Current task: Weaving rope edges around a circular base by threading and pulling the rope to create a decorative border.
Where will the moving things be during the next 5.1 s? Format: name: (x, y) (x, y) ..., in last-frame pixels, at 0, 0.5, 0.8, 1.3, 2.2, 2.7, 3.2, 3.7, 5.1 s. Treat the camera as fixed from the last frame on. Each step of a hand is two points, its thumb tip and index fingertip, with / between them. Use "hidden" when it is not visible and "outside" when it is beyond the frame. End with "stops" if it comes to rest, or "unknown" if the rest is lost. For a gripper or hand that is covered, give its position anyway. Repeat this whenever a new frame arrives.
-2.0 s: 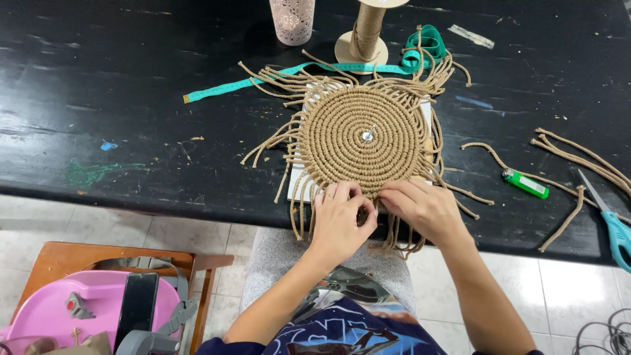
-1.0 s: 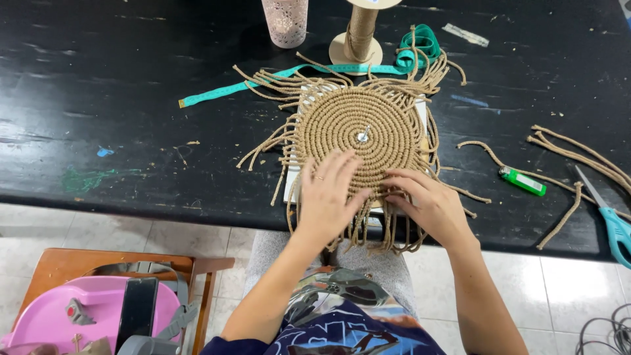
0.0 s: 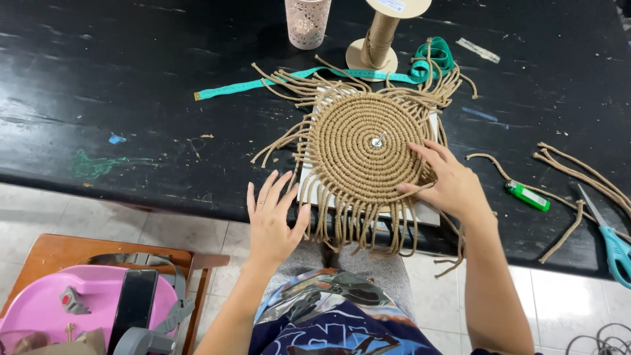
left hand: (310, 205)/(299, 189) (297, 185)/(291, 188) (373, 187)/(366, 139) (380, 209)/(363, 152) (351, 228)/(352, 206) (362, 230)/(358, 212) (357, 254)/(358, 248) (379, 176)/(383, 166) (369, 215)/(368, 204)
right hand: (398, 187)/(408, 145) (395, 200)/(414, 162) (385, 205)/(397, 167) (393, 204)/(402, 184) (374, 225)/(381, 224) (368, 224)/(370, 218) (375, 220)/(368, 209) (377, 209)/(375, 207) (368, 213)/(374, 200)

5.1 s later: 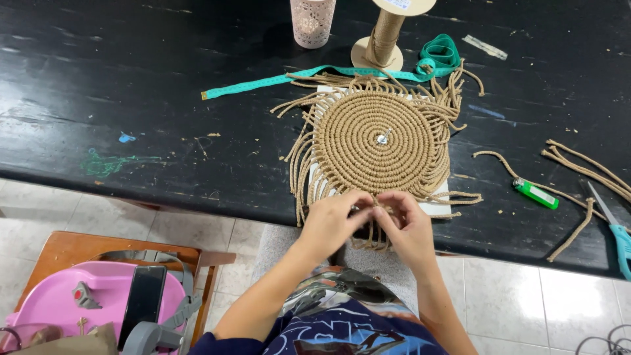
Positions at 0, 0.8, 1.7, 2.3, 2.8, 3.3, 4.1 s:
left hand: (374, 213)/(374, 202) (358, 196)/(357, 191) (350, 213)/(355, 207) (379, 198)/(377, 190) (371, 202)/(366, 199) (373, 200)/(373, 190) (362, 206)/(358, 204)
right hand: (374, 211)/(380, 199) (372, 197)/(373, 193) (381, 197)/(374, 196) (377, 202)/(380, 191) (378, 201)/(377, 202) (378, 194)/(373, 191) (382, 200)/(381, 196)

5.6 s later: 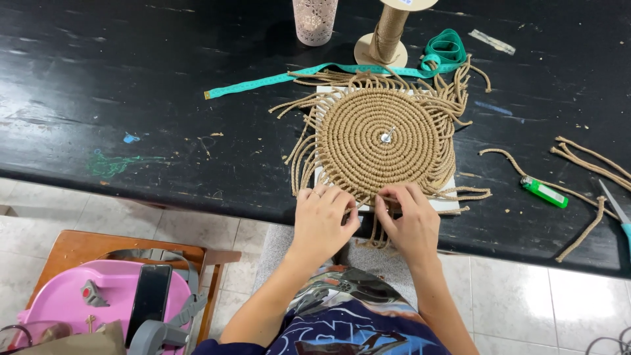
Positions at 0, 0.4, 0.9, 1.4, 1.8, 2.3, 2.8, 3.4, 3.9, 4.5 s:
left hand: (354, 208)/(350, 208) (357, 212)/(353, 215) (356, 210)/(350, 213) (367, 194)/(365, 187) (369, 192)/(366, 187) (358, 188)/(352, 183) (371, 221)/(361, 218) (379, 183)/(377, 178) (372, 195)/(370, 187) (372, 228)/(358, 231)

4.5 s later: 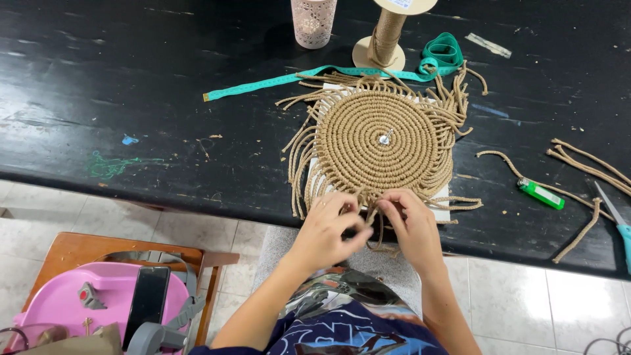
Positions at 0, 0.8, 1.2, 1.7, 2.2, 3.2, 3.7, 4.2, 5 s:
left hand: (371, 229)/(357, 232) (358, 194)/(356, 190) (361, 193)/(361, 191) (358, 192)/(360, 192) (351, 205)/(350, 205) (382, 193)/(382, 184) (375, 193)/(375, 189) (371, 212)/(359, 210) (363, 199)/(360, 194)
right hand: (381, 201)/(381, 204) (385, 211)/(389, 209) (380, 204)/(381, 194) (380, 201)/(378, 194) (369, 197)/(373, 195) (382, 200)/(391, 186) (380, 200)/(379, 195) (381, 195)/(382, 199) (383, 206)/(381, 195)

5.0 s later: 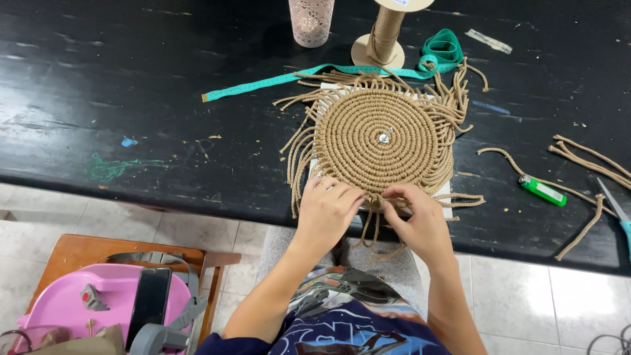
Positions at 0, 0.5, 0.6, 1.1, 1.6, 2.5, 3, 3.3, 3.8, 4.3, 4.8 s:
left hand: (363, 198)/(361, 194) (359, 214)/(356, 214) (369, 216)/(359, 207) (369, 202)/(362, 198) (353, 206)/(349, 207) (356, 202)/(354, 205) (366, 203)/(362, 199) (360, 204)/(358, 202) (366, 208)/(358, 199) (369, 193)/(365, 190) (362, 202)/(358, 202)

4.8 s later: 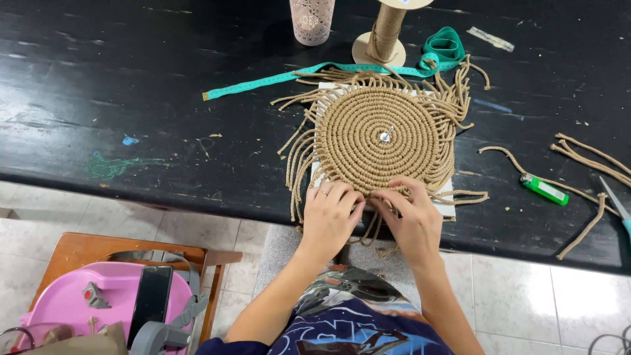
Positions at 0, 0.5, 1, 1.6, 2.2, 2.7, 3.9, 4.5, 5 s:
left hand: (363, 200)/(359, 201) (368, 201)/(360, 194) (376, 202)/(363, 189) (384, 227)/(382, 225) (379, 198)/(377, 189) (377, 203)/(376, 195) (368, 196)/(369, 193) (365, 193)/(367, 196) (361, 203)/(358, 205)
right hand: (375, 198)/(376, 194) (382, 197)/(384, 191) (384, 197)/(387, 195) (388, 199)/(376, 200) (386, 198)/(385, 194) (385, 203)/(384, 204) (384, 210)/(382, 191) (385, 202)/(382, 193) (376, 196)/(380, 193)

